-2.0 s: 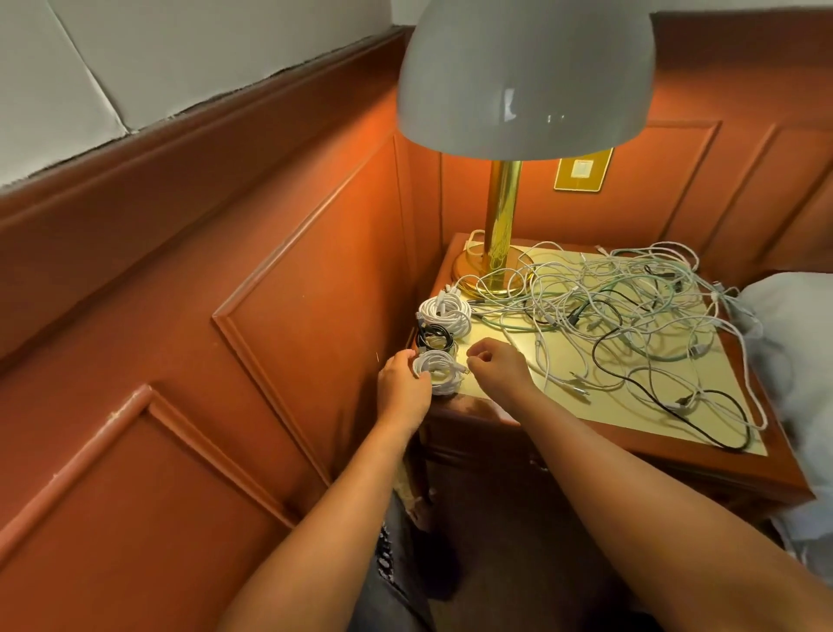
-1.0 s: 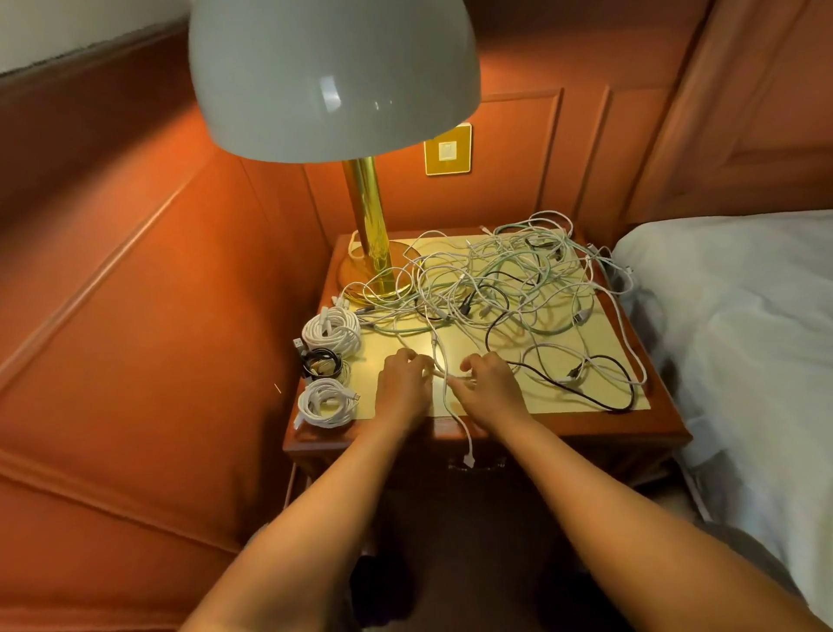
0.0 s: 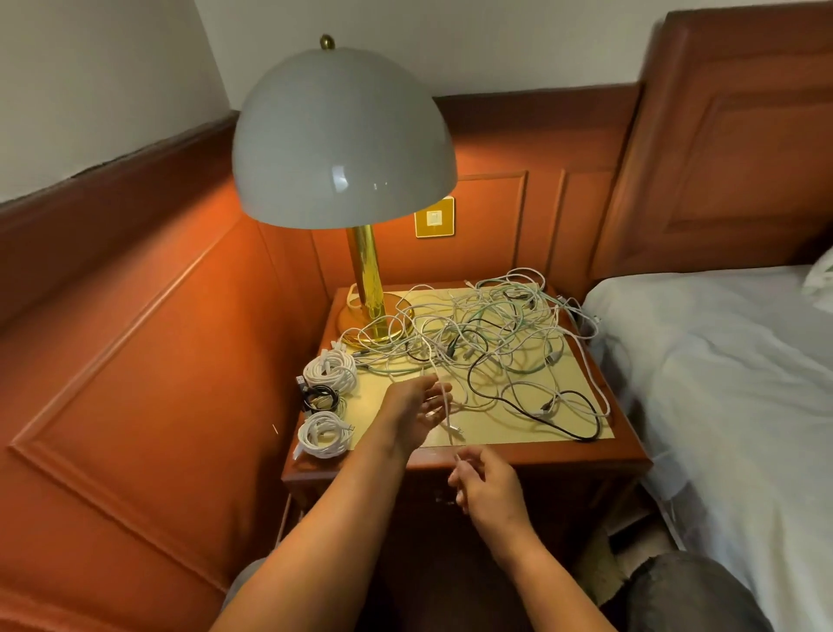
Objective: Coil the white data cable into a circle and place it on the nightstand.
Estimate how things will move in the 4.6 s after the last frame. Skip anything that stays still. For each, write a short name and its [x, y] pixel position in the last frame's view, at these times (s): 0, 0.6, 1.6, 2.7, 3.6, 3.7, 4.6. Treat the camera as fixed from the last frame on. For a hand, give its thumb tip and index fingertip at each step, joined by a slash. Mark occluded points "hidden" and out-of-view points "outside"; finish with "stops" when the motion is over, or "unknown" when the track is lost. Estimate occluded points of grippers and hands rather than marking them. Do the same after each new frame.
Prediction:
white data cable: [446, 410] [440, 367] [435, 300] [443, 395] [456, 372] [461, 371] [449, 385]
left hand: [437, 379]/[447, 381] [440, 363]/[451, 360] [405, 336]/[420, 337] [437, 335]/[458, 338] [459, 322]/[477, 321] [459, 324]/[479, 325] [428, 299]/[453, 304]
right hand: [458, 462]/[447, 455] [461, 357]/[436, 378] [538, 262]/[530, 266] [445, 421]/[437, 421] [447, 394]/[440, 397] [454, 400]/[449, 412] [475, 453]/[473, 465]

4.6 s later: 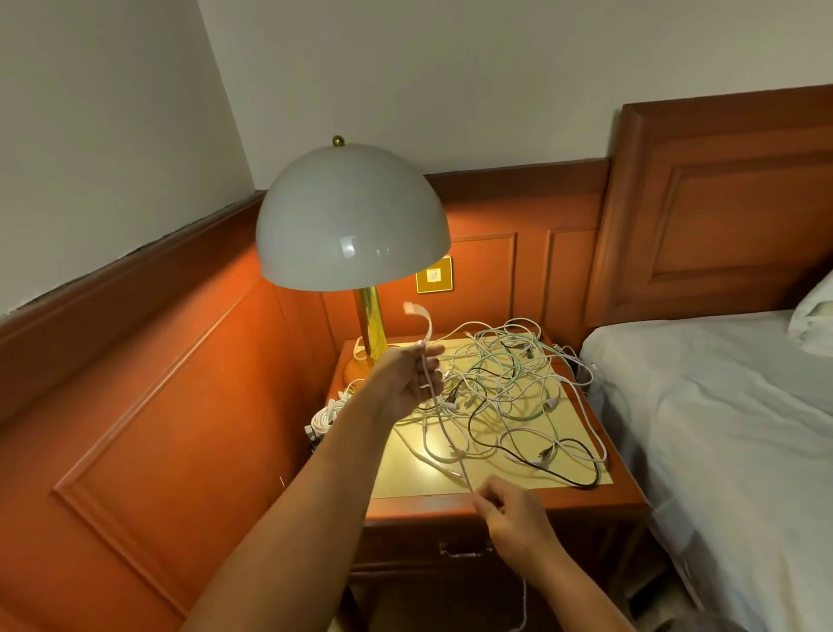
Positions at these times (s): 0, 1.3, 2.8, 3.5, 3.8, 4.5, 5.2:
white data cable: [445, 430] [433, 400] [439, 413] [441, 394] [443, 405] [429, 406] [447, 381]
left hand: [424, 351]/[446, 355] [432, 334]/[452, 340] [436, 395]/[450, 417] [424, 374]/[449, 380] [431, 377]/[455, 374] [414, 364]/[435, 362] [445, 371]/[459, 389]
right hand: [473, 498]/[470, 509] [444, 419]/[434, 435] [456, 398]/[467, 407] [465, 395]/[442, 394] [455, 437]/[437, 430] [440, 452]/[432, 474] [452, 341]/[472, 339]

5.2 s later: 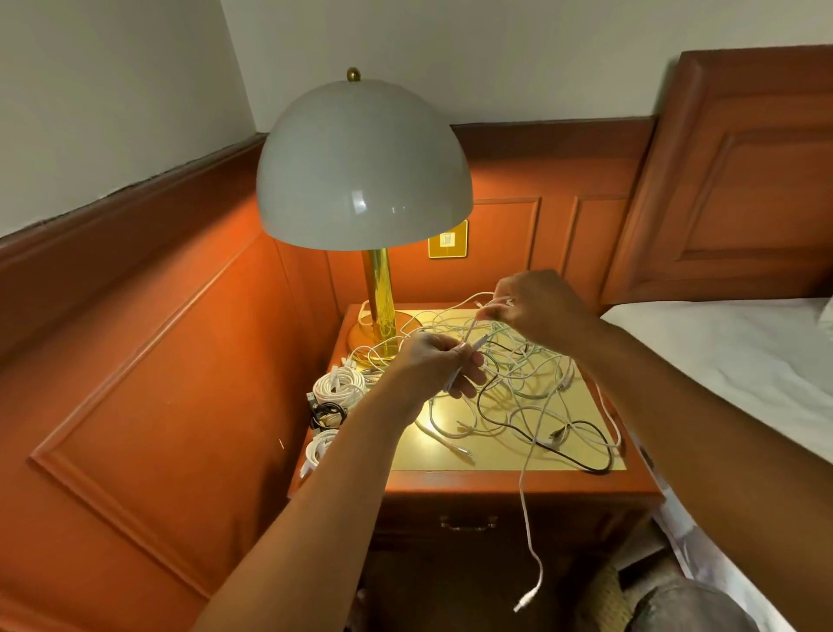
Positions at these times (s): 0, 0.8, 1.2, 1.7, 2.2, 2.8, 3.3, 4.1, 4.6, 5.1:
white data cable: [466, 358] [458, 348] [455, 343] [460, 335] [452, 339] [448, 322] [460, 277] [462, 289] [457, 305] [474, 331]
left hand: [465, 347]/[479, 368] [446, 320]/[470, 324] [445, 310]/[469, 312] [462, 309]/[485, 319] [451, 319]/[469, 330] [439, 302]/[463, 296] [457, 246]/[479, 241] [458, 280]/[476, 280] [451, 281]/[474, 279] [479, 315]/[496, 326]
right hand: [473, 315]/[495, 314] [471, 390]/[456, 395] [456, 409]/[443, 422] [484, 336]/[490, 360] [485, 300]/[478, 312] [457, 398]/[439, 395] [477, 336]/[464, 349] [482, 300]/[458, 292] [475, 369]/[461, 384] [486, 276]/[493, 285]

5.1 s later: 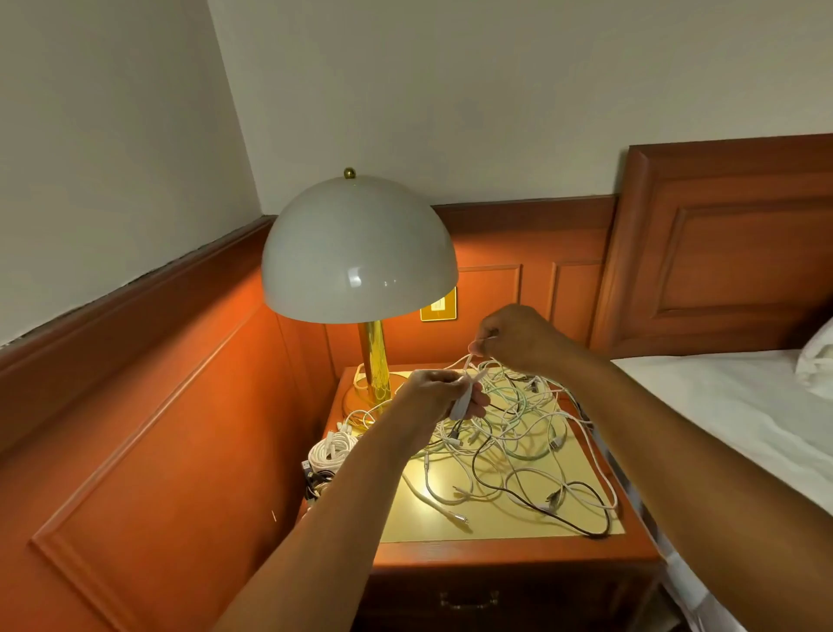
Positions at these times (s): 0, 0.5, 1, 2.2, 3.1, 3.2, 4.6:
white data cable: [462, 397] [454, 399] [452, 403] [458, 423] [450, 442] [456, 437] [492, 463]
left hand: [465, 382]/[482, 392] [446, 383]/[460, 378] [443, 396]/[456, 390] [432, 409]/[442, 419] [439, 424]/[441, 431] [443, 417]/[445, 425] [478, 445]/[483, 442]
right hand: [470, 345]/[477, 353] [442, 415]/[451, 385] [450, 408]/[456, 388] [469, 418]/[468, 404] [493, 421]/[482, 411] [491, 435]/[484, 432] [491, 452]/[486, 436]

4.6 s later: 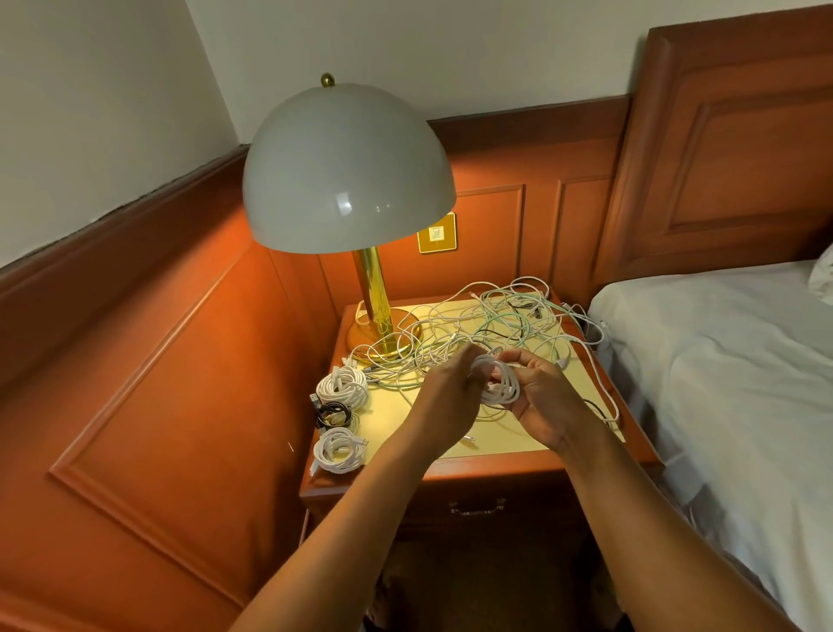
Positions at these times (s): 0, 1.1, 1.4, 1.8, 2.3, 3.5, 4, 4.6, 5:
white data cable: [496, 382] [476, 391] [479, 394] [487, 393] [465, 382] [504, 403] [473, 399] [376, 437] [380, 424]
left hand: [481, 365]/[486, 362] [466, 383]/[473, 360] [471, 390]/[474, 373] [482, 376]/[479, 372] [458, 370]/[464, 377] [499, 389]/[504, 396] [468, 388]/[471, 397] [368, 431]/[376, 436] [366, 428]/[373, 421]
right hand: [494, 372]/[489, 357] [477, 371]/[478, 375] [485, 408]/[491, 385] [489, 410]/[494, 394] [513, 398]/[512, 406] [529, 389]/[497, 397] [501, 411]/[494, 400] [393, 435]/[392, 427] [389, 402]/[403, 402]

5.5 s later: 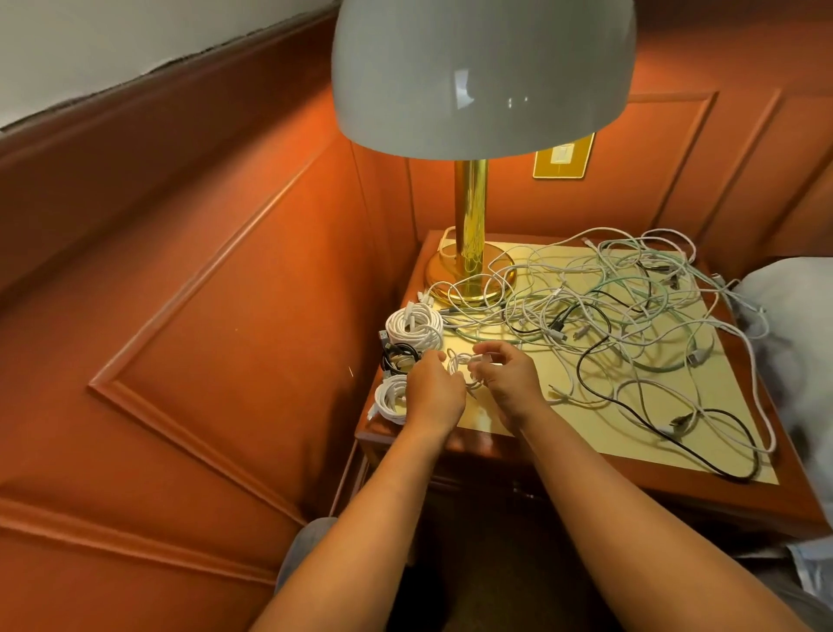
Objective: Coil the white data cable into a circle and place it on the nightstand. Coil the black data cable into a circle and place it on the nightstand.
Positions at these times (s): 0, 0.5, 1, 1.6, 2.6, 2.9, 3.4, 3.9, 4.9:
white data cable: hidden hidden hidden hidden [548, 312] [541, 316] [655, 209] outside [618, 398]
left hand: [454, 370]/[441, 353] [440, 377]/[428, 351] [440, 382]/[424, 357] [486, 397]/[486, 374] [518, 339]/[525, 344] [515, 337]/[523, 340] [541, 294]/[554, 286] [621, 250]/[639, 256] [560, 391]/[561, 390]
right hand: [472, 370]/[472, 353] [461, 371]/[457, 362] [461, 367]/[467, 355] [563, 393]/[551, 378] [554, 296]/[560, 296] [548, 306]/[552, 317] [677, 182]/[664, 178] outside [663, 408]/[661, 414]

